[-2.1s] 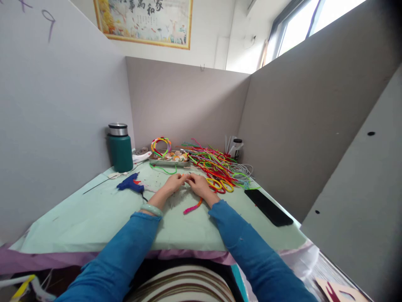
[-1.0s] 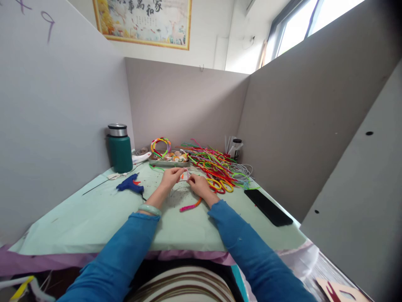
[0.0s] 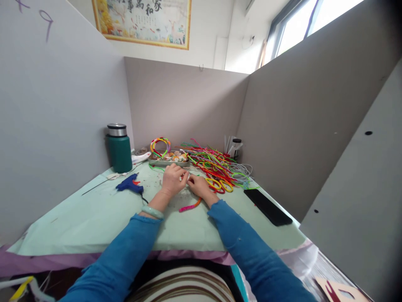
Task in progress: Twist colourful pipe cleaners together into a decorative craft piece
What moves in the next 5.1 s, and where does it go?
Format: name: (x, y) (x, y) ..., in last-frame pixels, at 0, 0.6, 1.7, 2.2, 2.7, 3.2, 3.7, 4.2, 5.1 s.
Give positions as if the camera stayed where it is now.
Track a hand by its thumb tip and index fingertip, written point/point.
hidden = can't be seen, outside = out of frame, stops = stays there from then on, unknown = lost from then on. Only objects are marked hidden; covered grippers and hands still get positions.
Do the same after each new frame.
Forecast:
pale pink pipe cleaner: (187, 176) (163, 174) (176, 173) (173, 170) (168, 169) (161, 181) (161, 181) (160, 181) (185, 179)
left hand: (188, 174)/(187, 177) (186, 178)/(185, 178) (185, 179)/(182, 185) (184, 178)/(184, 179) (184, 179)/(187, 177) (185, 180)/(187, 178) (184, 179)/(187, 179) (183, 179)/(185, 179) (184, 180)/(184, 182)

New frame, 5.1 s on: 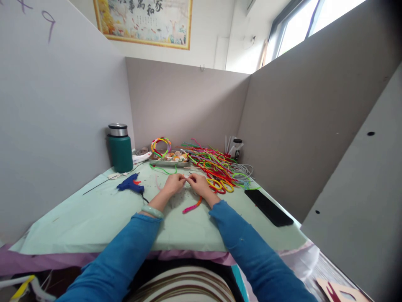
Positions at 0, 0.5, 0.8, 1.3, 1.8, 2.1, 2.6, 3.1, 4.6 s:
pale pink pipe cleaner: (185, 179) (183, 192) (183, 193) (184, 191) (182, 190) (181, 190) (180, 186) (170, 185) (168, 179)
left hand: (184, 180)/(185, 182) (183, 183)/(184, 182) (185, 182)/(185, 182) (185, 183)/(187, 182) (185, 179)/(186, 183) (183, 178)/(185, 185) (184, 173)/(184, 187) (178, 165)/(185, 182) (183, 183)/(184, 184)

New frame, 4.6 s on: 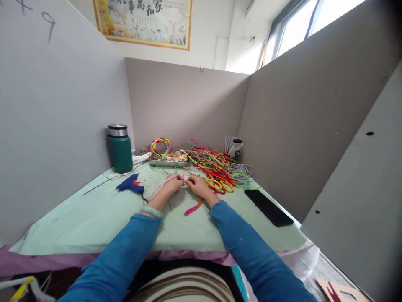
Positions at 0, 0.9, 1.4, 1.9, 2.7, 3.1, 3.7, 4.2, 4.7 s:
pale pink pipe cleaner: (168, 179) (168, 178) (165, 178) (165, 174) (185, 180) (185, 180) (184, 185) stops
left hand: (183, 183)/(184, 184) (183, 180)/(183, 183) (183, 176)/(181, 182) (185, 174)/(185, 179) (186, 180)/(186, 181) (186, 180)/(185, 183) (187, 180)/(185, 185) (188, 181)/(186, 178) (185, 185)/(186, 178)

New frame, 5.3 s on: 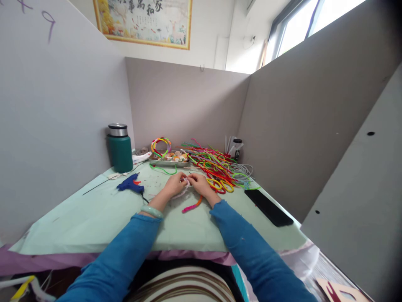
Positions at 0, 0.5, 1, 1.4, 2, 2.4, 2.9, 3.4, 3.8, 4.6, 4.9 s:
pale pink pipe cleaner: (184, 190) (182, 188) (178, 185) (167, 182) (170, 185) (170, 183) (171, 180) (185, 180) (186, 182) (184, 186) (185, 187)
left hand: (187, 181)/(186, 178) (184, 176)/(184, 182) (183, 176)/(183, 184) (184, 174)/(185, 183) (187, 180)/(183, 186) (185, 174)/(183, 182) (187, 177)/(186, 181) (187, 181)/(187, 184) stops

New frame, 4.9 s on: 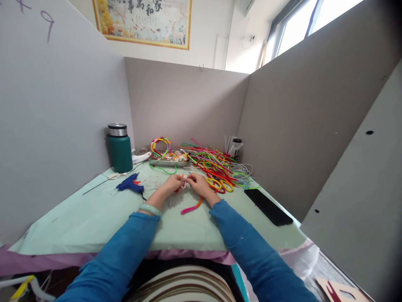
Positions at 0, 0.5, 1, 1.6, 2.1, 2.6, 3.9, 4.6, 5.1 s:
pale pink pipe cleaner: (185, 186) (183, 192) (184, 194) (181, 189) (179, 186) (176, 173) (164, 174) (184, 181) (185, 184)
left hand: (186, 184)/(185, 185) (186, 186)/(186, 184) (187, 184)/(186, 184) (187, 180)/(186, 186) (187, 176)/(186, 185) (184, 173)/(185, 187) (184, 179)/(188, 177) (185, 180)/(186, 181) (185, 181)/(185, 185)

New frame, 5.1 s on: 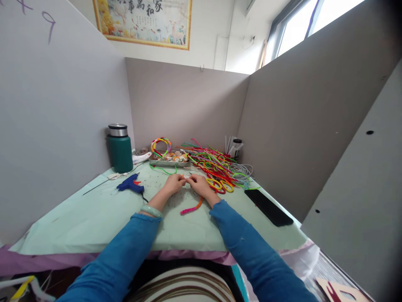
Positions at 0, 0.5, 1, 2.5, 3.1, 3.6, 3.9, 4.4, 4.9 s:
pale pink pipe cleaner: (185, 185) (183, 191) (183, 192) (182, 191) (180, 189) (179, 187) (178, 187) (175, 176) (174, 175)

